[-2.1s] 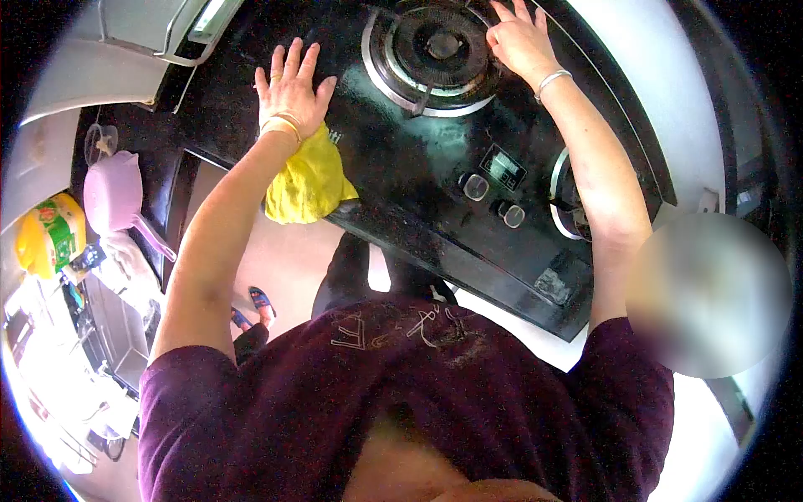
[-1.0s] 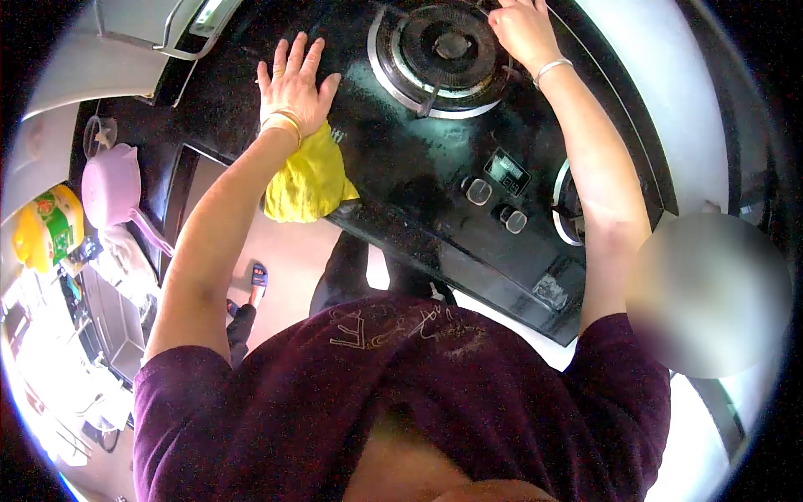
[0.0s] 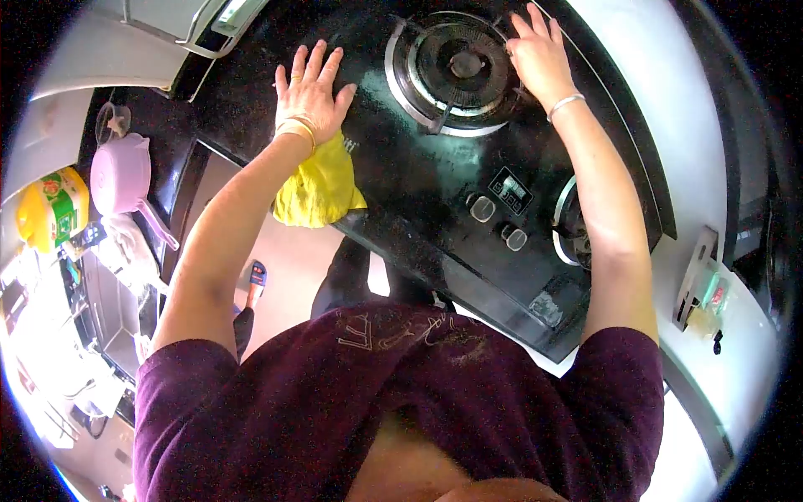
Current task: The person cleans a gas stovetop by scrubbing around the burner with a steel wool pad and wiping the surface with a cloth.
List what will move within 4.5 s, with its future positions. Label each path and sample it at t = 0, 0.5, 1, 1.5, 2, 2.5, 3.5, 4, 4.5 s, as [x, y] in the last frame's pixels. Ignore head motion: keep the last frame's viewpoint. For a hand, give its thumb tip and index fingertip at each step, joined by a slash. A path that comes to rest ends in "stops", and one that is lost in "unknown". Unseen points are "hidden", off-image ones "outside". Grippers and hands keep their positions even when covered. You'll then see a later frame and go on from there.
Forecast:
steel wool scrubber: [522, 92] [540, 120] [538, 119] [542, 121] [525, 95] [539, 115] [534, 97] [536, 108] [539, 117]
right hand: [518, 54]/[513, 49] [520, 68]/[520, 68] [515, 66]/[514, 68] [518, 74]/[514, 67] [504, 35]/[503, 38] [520, 62]/[516, 56] [519, 61]/[516, 55] [519, 61]/[516, 62] [517, 66]/[513, 64]

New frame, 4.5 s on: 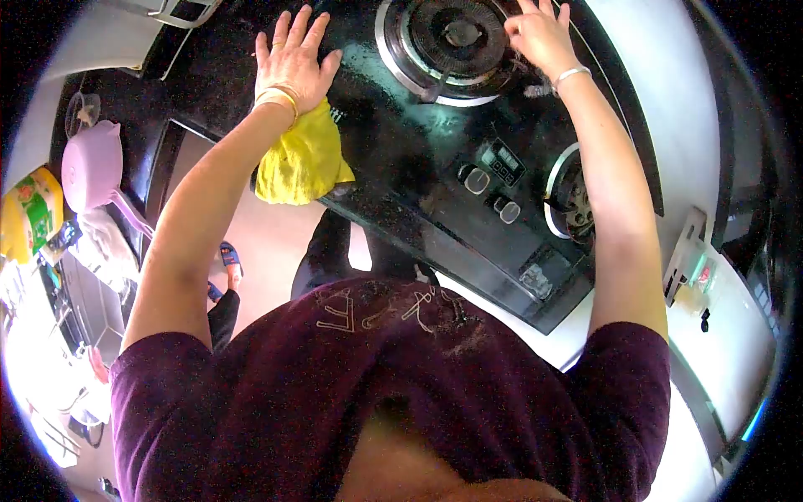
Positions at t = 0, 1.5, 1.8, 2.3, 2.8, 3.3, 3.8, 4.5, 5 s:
steel wool scrubber: [536, 89] [530, 74] [537, 94] [538, 92] [537, 94] [534, 93] [538, 96] [531, 102] [531, 101]
right hand: [515, 37]/[511, 35] [511, 18]/[509, 22] [517, 55]/[513, 53] [525, 50]/[518, 49] [555, 76]/[551, 63] [528, 55]/[521, 39] [516, 53]/[525, 47] [514, 60]/[521, 50] [532, 31]/[534, 24]

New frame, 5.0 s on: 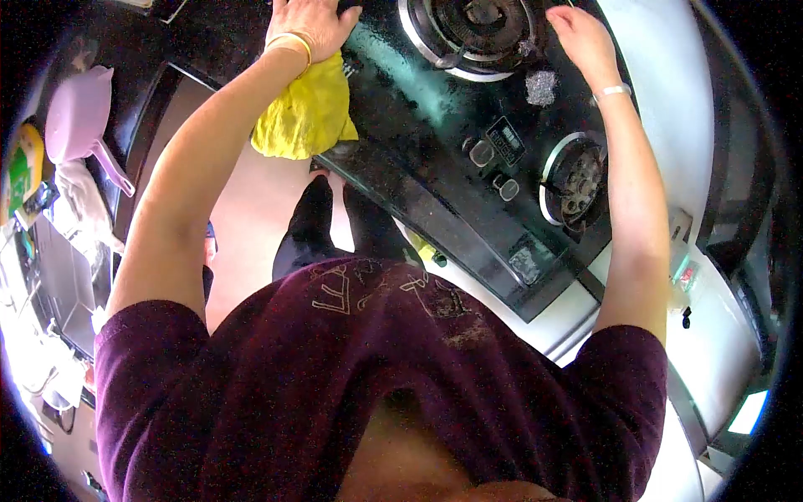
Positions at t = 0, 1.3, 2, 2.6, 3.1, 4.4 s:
steel wool scrubber: [540, 85] [535, 94] [525, 101] [518, 89] [520, 95] [505, 71]
left hand: [352, 9]/outside [356, 3]/outside [383, 64]/[399, 35] [381, 56]/[384, 28] [381, 55]/[386, 27] unknown
right hand: [550, 22]/[552, 16] [537, 65]/[535, 44] [524, 108]/[533, 98] [520, 90]/[532, 79] [528, 88]/[536, 85] [513, 76]/[516, 74]

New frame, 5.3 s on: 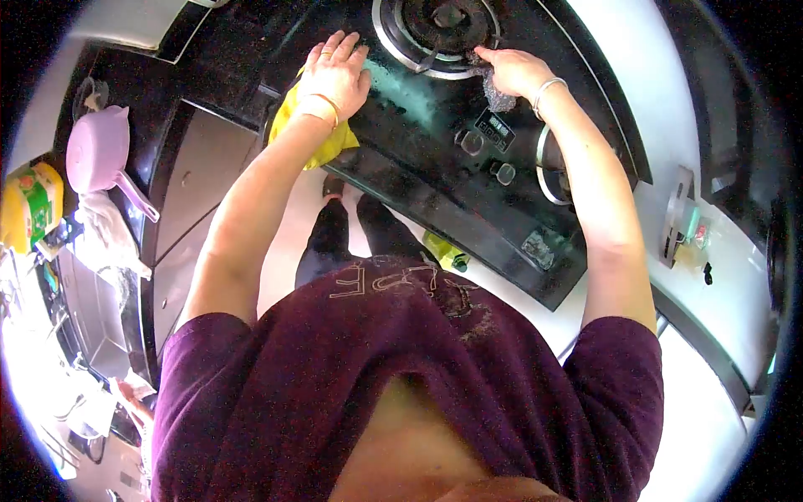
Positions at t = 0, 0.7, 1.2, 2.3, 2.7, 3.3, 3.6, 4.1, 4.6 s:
steel wool scrubber: [497, 90] [494, 94] [490, 97] [484, 93] [486, 95] [481, 100] [480, 98] [486, 94] [467, 100]
right hand: [502, 72]/[476, 48] [496, 74]/[474, 57] [492, 73]/[470, 54] [498, 75]/[475, 55] [492, 70]/[471, 53] [468, 80]/[466, 79] [473, 79]/[455, 57] [490, 75]/[470, 52] [449, 87]/[451, 70]

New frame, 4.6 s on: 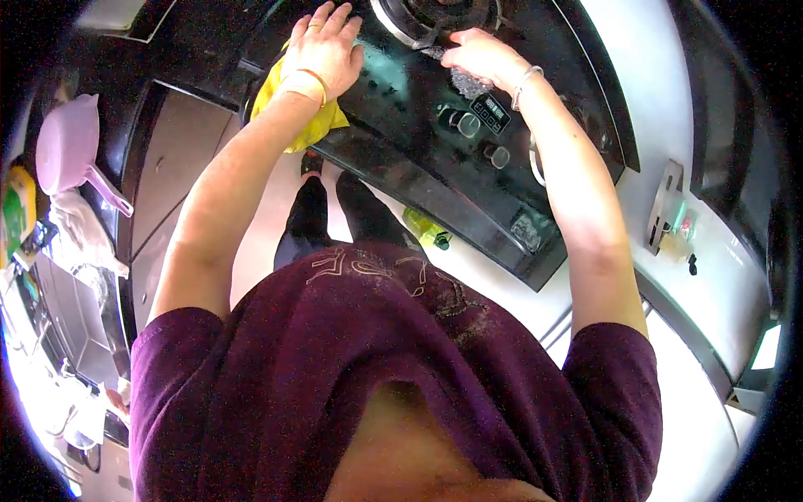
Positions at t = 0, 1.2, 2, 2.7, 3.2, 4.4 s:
steel wool scrubber: [467, 80] [483, 80] [475, 65] [478, 67] [472, 67] [462, 66]
right hand: [449, 66]/[449, 48] [457, 68]/[453, 41] [479, 70]/[475, 45] [503, 64]/[498, 50] [461, 35]/[451, 35] [448, 27]/[453, 27]

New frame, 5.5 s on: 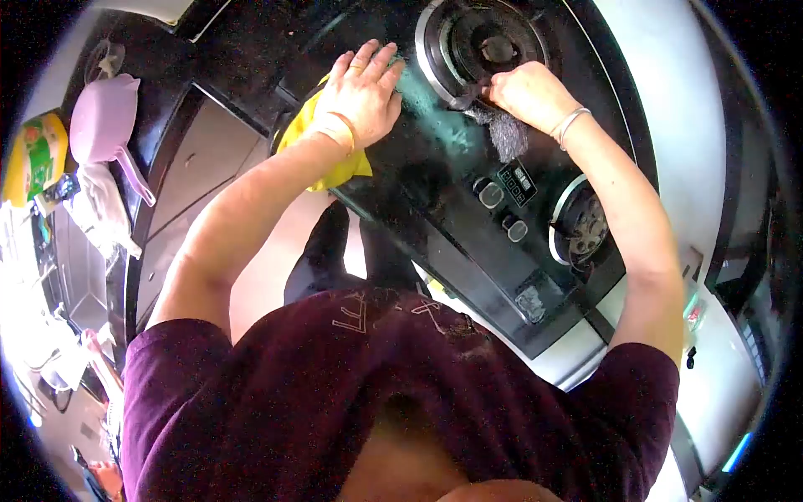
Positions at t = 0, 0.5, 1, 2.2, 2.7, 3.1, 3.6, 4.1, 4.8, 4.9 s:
steel wool scrubber: [506, 133] [503, 134] [500, 133] [496, 125] [492, 124] [509, 175] [591, 177] [599, 98] [573, 86] [576, 90]
left hand: [394, 92]/[399, 59] [393, 96]/[397, 64] [394, 95]/[399, 61] [396, 92]/[404, 60] [397, 89]/[402, 57] [396, 91]/[401, 58] [387, 51]/[377, 10] [398, 57]/[389, 18] stops
right hand: [498, 96]/[498, 95] [494, 94]/[499, 97] [492, 93]/[496, 97] [525, 87]/[530, 81] [474, 132]/[510, 117] [493, 189]/[513, 187] [592, 184]/[617, 156] [600, 98]/[602, 75] [563, 74]/[553, 57] [564, 69]/[555, 64]

